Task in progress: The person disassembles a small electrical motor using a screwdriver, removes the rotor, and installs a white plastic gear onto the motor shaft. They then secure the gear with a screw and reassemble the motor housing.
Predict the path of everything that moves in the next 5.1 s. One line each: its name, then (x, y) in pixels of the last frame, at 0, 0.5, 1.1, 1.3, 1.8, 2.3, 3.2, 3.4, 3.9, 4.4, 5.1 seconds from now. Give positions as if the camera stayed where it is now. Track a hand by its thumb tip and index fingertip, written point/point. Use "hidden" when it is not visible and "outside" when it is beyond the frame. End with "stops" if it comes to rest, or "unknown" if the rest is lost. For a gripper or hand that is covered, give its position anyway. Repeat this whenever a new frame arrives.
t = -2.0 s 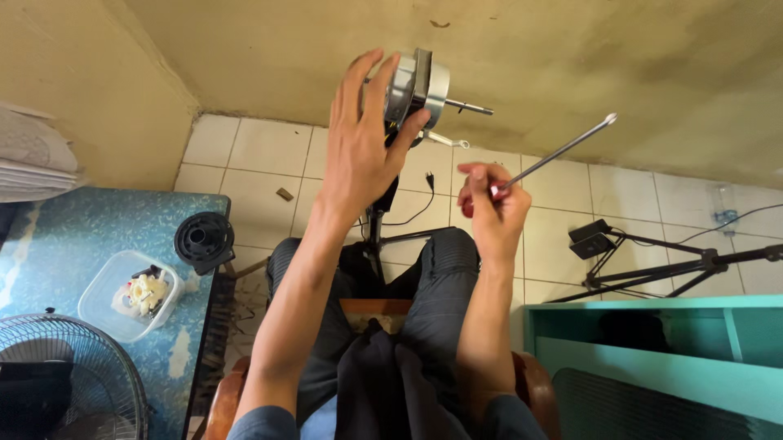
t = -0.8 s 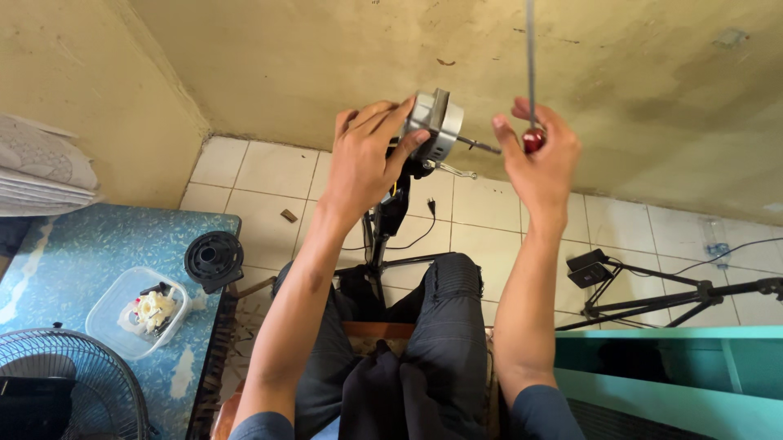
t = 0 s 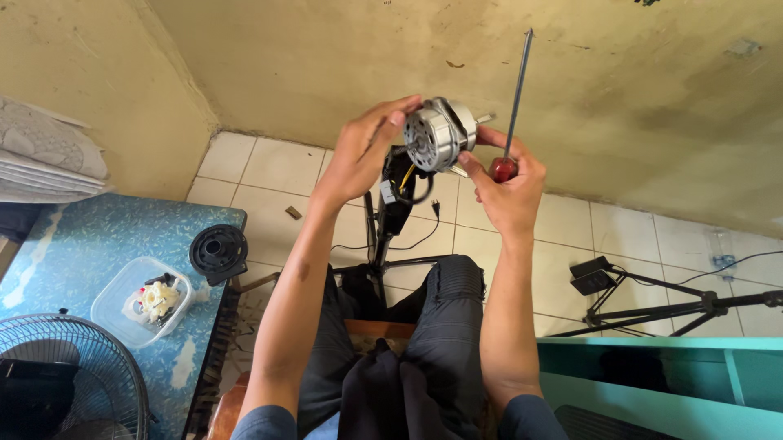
red-handled screwdriver: (513, 122) (515, 162) (502, 145) (501, 153) (510, 161) (522, 165) (502, 171) (497, 171) (475, 178) (503, 173) (488, 179)
round silver motor end cover: (428, 138) (453, 152) (460, 146) (460, 146) (463, 152) (471, 166) (465, 165) (464, 165) (460, 163) stops
left hand: (402, 112)/(417, 96) (425, 142)/(428, 108) (452, 126)/(450, 104) (453, 122)/(455, 103) (452, 122)/(455, 104) (452, 116)/(454, 96) (450, 116)/(451, 100) stops
right hand: (463, 156)/(478, 135) (456, 192)/(484, 153) (429, 168)/(490, 132) (429, 163)/(484, 129) (431, 170)/(490, 137) (437, 179)/(499, 149) (444, 185)/(496, 148) (447, 183)/(491, 146) (448, 187)/(473, 148) (438, 182)/(489, 147) (442, 180)/(487, 146)

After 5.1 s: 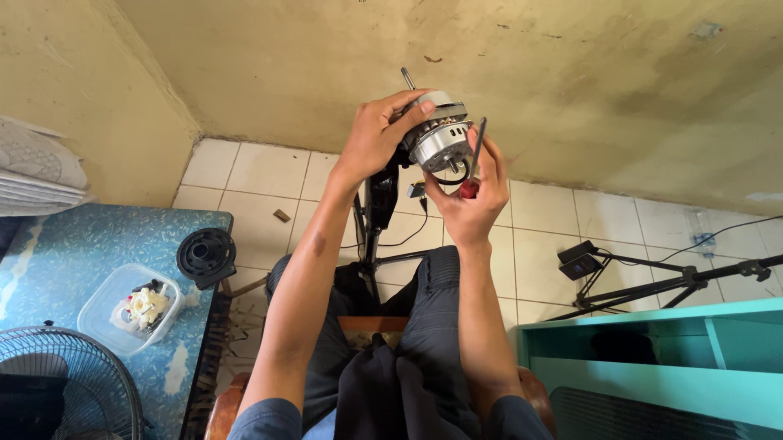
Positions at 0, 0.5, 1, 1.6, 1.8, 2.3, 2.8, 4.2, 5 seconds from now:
red-handled screwdriver: (473, 166) (480, 156) (476, 148) (462, 156) (481, 144) (483, 150) (512, 156) (510, 148) (507, 140)
round silver motor end cover: (444, 147) (448, 149) (448, 148) (443, 141) (445, 141) (453, 147) (462, 153) (475, 146) (470, 144)
left hand: (430, 106)/(433, 96) (432, 104)/(435, 92) (429, 105)/(436, 93) (428, 103)/(432, 94) (431, 105)/(433, 92) (435, 109)/(433, 92) (441, 112)/(438, 91) (451, 117)/(437, 88) (429, 182)/(427, 175)
right hand: (429, 170)/(471, 133) (423, 174)/(480, 141) (425, 172)/(476, 137) (432, 170)/(459, 130) (429, 165)/(464, 128) (432, 169)/(470, 134) (439, 174)/(492, 133) (502, 136)/(487, 151) (465, 155)/(490, 121)

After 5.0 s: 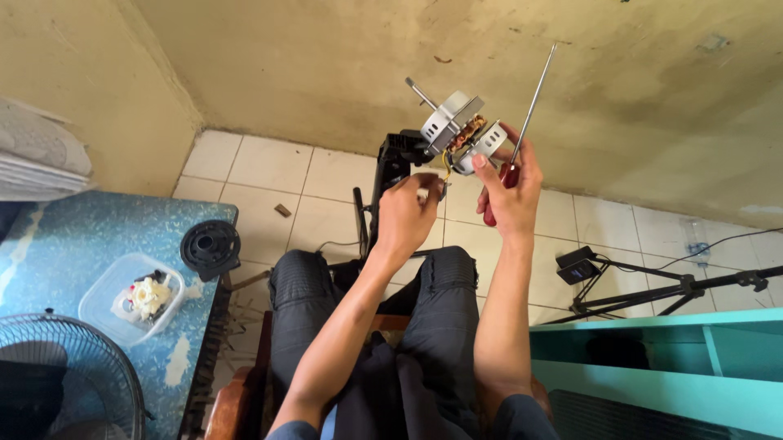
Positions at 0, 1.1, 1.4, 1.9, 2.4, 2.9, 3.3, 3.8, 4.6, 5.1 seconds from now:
red-handled screwdriver: (519, 144) (511, 144) (517, 147) (554, 168) (475, 170) (294, 184) (188, 228) (183, 244) (165, 243) (165, 243)
round silver motor end cover: (481, 147) (478, 146) (487, 152) (523, 173) (433, 173) (221, 226) (90, 315) (98, 325) (106, 320) (104, 318)
left hand: (438, 184)/(435, 176) (431, 167)/(423, 160) (431, 176)/(423, 163) (447, 184)/(440, 168) (429, 203)/(429, 181) (201, 241)/(212, 216) (67, 335)/(84, 307) (76, 337)/(102, 316) (86, 332)/(108, 314) (84, 332)/(106, 314)
right hand: (476, 157)/(501, 125) (479, 151)/(494, 128) (484, 157)/(506, 132) (529, 176)/(540, 157) (445, 194)/(462, 157) (287, 206)/(279, 191) (182, 247)/(188, 229) (178, 258)/(182, 243) (181, 282)/(155, 288) (178, 288)/(167, 296)

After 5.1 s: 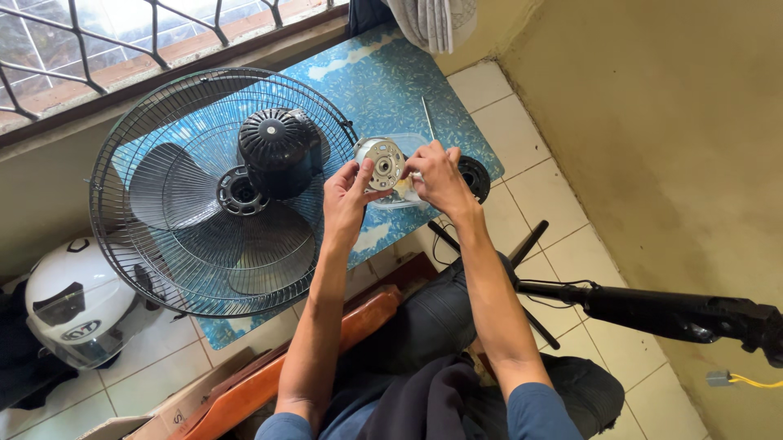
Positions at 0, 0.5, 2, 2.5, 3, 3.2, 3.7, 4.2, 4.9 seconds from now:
round silver motor end cover: (382, 164) (372, 160) (649, 269) (675, 283) (684, 291) (684, 292) (709, 304) (702, 305) (702, 311)
white plastic gear assembly: (407, 183) (405, 176) (706, 322) (743, 351) (767, 370) (771, 376) (766, 378) (762, 378) (757, 372)
left hand: (367, 162)/(381, 160) (357, 159)/(373, 159) (637, 309)/(644, 281) (651, 304)/(655, 286) (652, 308)/(656, 290) (648, 306)/(651, 288) (677, 312)/(677, 302) (672, 311)/(671, 300) (662, 321)/(668, 312)
right hand: (414, 180)/(405, 178) (418, 173)/(413, 166) (679, 329)/(676, 305) (671, 337)/(719, 329) (689, 355)/(745, 350) (692, 359)/(747, 348) (694, 359)/(743, 341) (699, 366)/(740, 348) (701, 363)/(732, 349)

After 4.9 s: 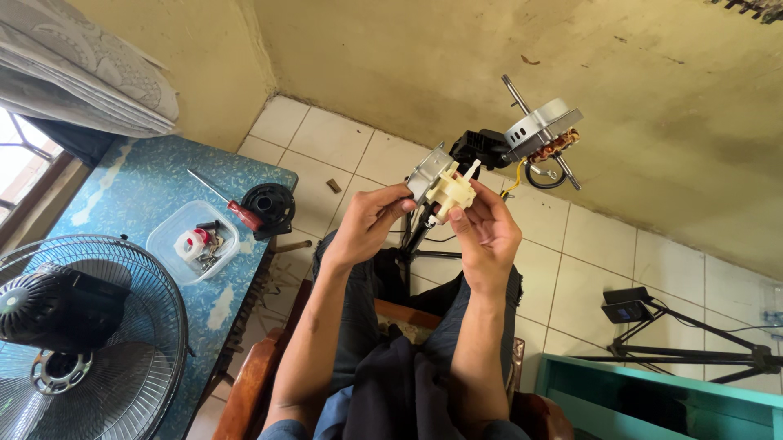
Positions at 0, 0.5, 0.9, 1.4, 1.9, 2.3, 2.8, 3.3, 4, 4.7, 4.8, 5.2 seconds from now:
round silver motor end cover: (429, 175) (422, 172) (422, 175) (422, 171) (422, 171) (421, 170) (417, 175) (414, 176) (413, 179) (402, 187) stops
white plastic gear assembly: (451, 192) (453, 191) (451, 192) (442, 196) (440, 197) (439, 200) (448, 192) (458, 196) (456, 200) (450, 201) (449, 201) (434, 201)
left hand: (413, 204)/(416, 193) (405, 194)/(407, 185) (407, 197)/(406, 189) (406, 198)/(405, 189) (405, 199)/(405, 187) (406, 201)/(408, 187) (395, 191)/(403, 185) (385, 184)/(401, 177) (413, 218)/(399, 168) (375, 173)/(389, 182) (384, 184)/(396, 185) (403, 197)/(403, 193)
right hand: (454, 210)/(469, 182) (457, 206)/(470, 181) (456, 211)/(470, 178) (442, 218)/(461, 182) (442, 218)/(461, 181) (439, 220)/(458, 183) (452, 215)/(474, 180) (479, 214)/(465, 183) (474, 216)/(468, 183) (462, 222)/(463, 182) (461, 220)/(463, 181) (442, 218)/(452, 185)

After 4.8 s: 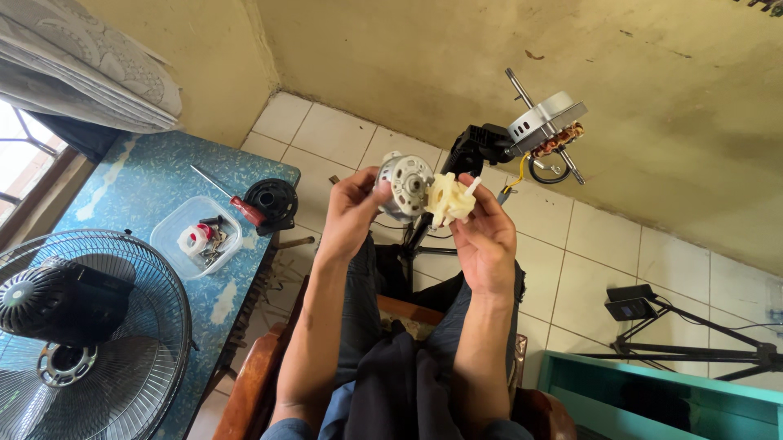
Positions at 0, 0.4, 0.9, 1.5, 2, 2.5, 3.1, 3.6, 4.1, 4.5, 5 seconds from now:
white plastic gear assembly: (450, 199) (435, 199) (426, 201) (429, 204) (428, 205) (421, 208) (407, 208) (409, 203) (420, 205) (427, 207) (429, 204)
left hand: (386, 182)/(397, 183) (404, 195)/(405, 190) (404, 189)/(403, 196) (406, 187)/(406, 195) (403, 187)/(403, 197) (414, 238)/(411, 177) (388, 223)/(401, 175) (392, 215)/(399, 172) (408, 222)/(409, 178) (393, 185)/(411, 182) (396, 182)/(411, 177)
right hand: (463, 218)/(465, 179) (444, 216)/(454, 183) (435, 218)/(446, 185) (436, 221)/(446, 188) (436, 224)/(446, 190) (425, 232)/(447, 199) (416, 251)/(460, 195) (405, 252)/(446, 199) (405, 246)/(454, 190) (413, 231)/(448, 194) (425, 226)/(451, 192)

